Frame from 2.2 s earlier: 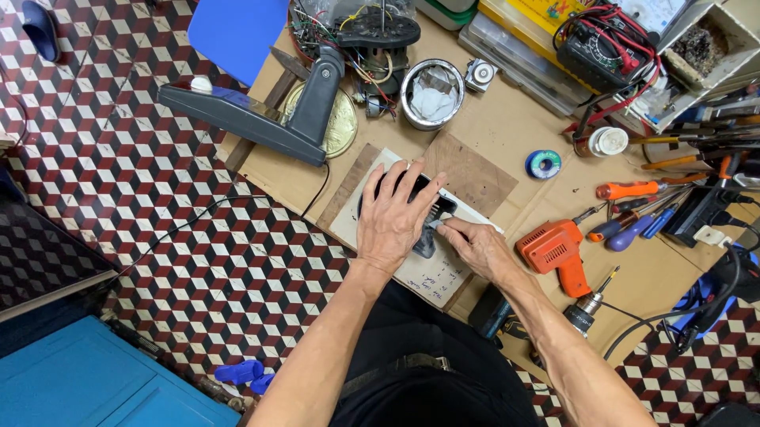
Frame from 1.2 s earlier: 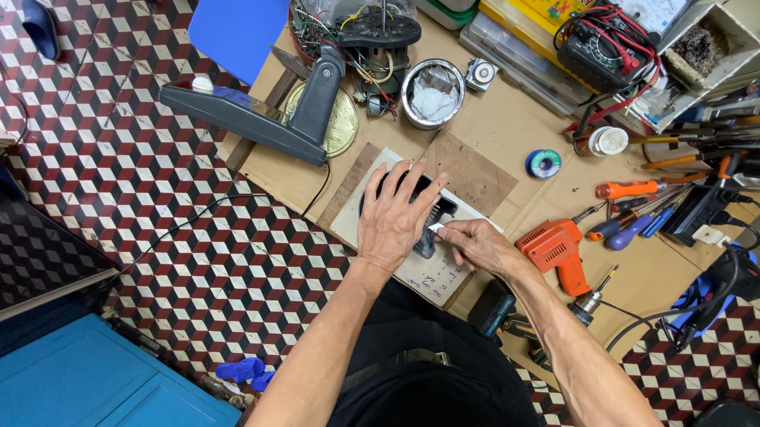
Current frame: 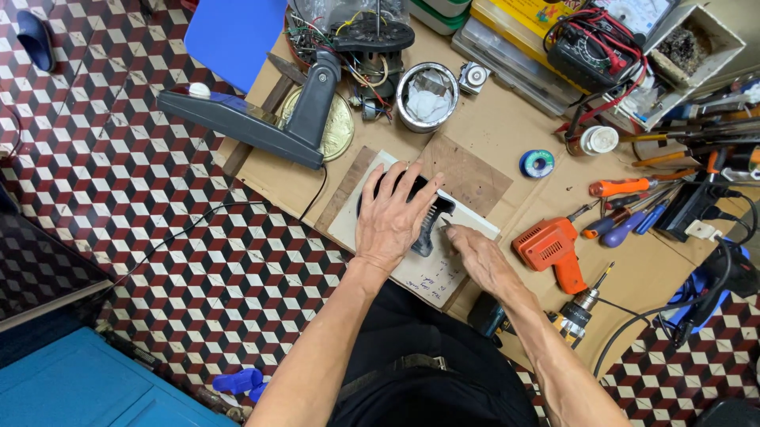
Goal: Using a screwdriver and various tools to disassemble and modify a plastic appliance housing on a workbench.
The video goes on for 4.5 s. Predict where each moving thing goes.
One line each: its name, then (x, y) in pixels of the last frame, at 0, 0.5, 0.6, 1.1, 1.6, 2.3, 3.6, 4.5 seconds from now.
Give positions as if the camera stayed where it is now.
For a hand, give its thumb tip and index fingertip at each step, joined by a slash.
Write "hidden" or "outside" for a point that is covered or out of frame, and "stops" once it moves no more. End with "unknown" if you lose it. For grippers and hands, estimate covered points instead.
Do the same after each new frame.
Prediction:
black plastic appliance housing: (412, 204) (414, 206) (413, 206) (414, 207) (415, 207) (415, 207) (407, 209) (423, 230)
green and silver utility knife: (471, 247) (476, 263) (470, 265) (472, 252) (477, 246) (481, 242) (481, 242) (483, 298)
left hand: (431, 202)/(440, 174) (432, 201)/(441, 176) (432, 201)/(440, 175) (433, 201)/(439, 177) (431, 202)/(441, 180) (427, 203)/(438, 180) (420, 204)/(433, 175) (384, 234)/(388, 223)
right hand: (452, 231)/(451, 244) (450, 250)/(448, 247) (443, 254)/(444, 243) (440, 246)/(445, 230) (442, 238)/(451, 224) (447, 235)/(456, 229) (458, 235)/(462, 226) (497, 232)/(465, 239)

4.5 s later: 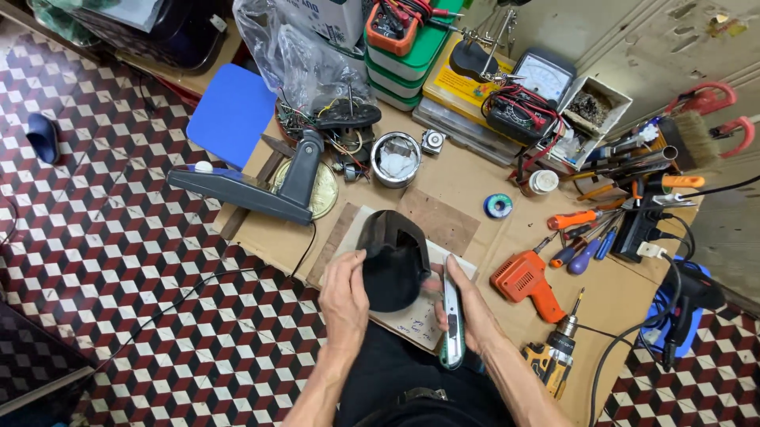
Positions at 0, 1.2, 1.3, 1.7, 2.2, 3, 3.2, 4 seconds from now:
black plastic appliance housing: (393, 259) (414, 271) (415, 270) (418, 276) (427, 282) (427, 290) stops
left hand: (360, 265)/(363, 255) (421, 328)/(382, 248) (419, 328)/(382, 247) (421, 330)/(391, 252) (421, 332)/(394, 258) (421, 332)/(392, 268) (421, 330)/(393, 269) (432, 333)/(406, 268)
right hand: (454, 255)/(430, 268) (469, 313)/(467, 290) (462, 337)/(455, 323) (438, 308)/(424, 310) (433, 321)/(419, 316) (428, 325)/(414, 320) (426, 326)/(413, 320) (441, 323)/(435, 349)

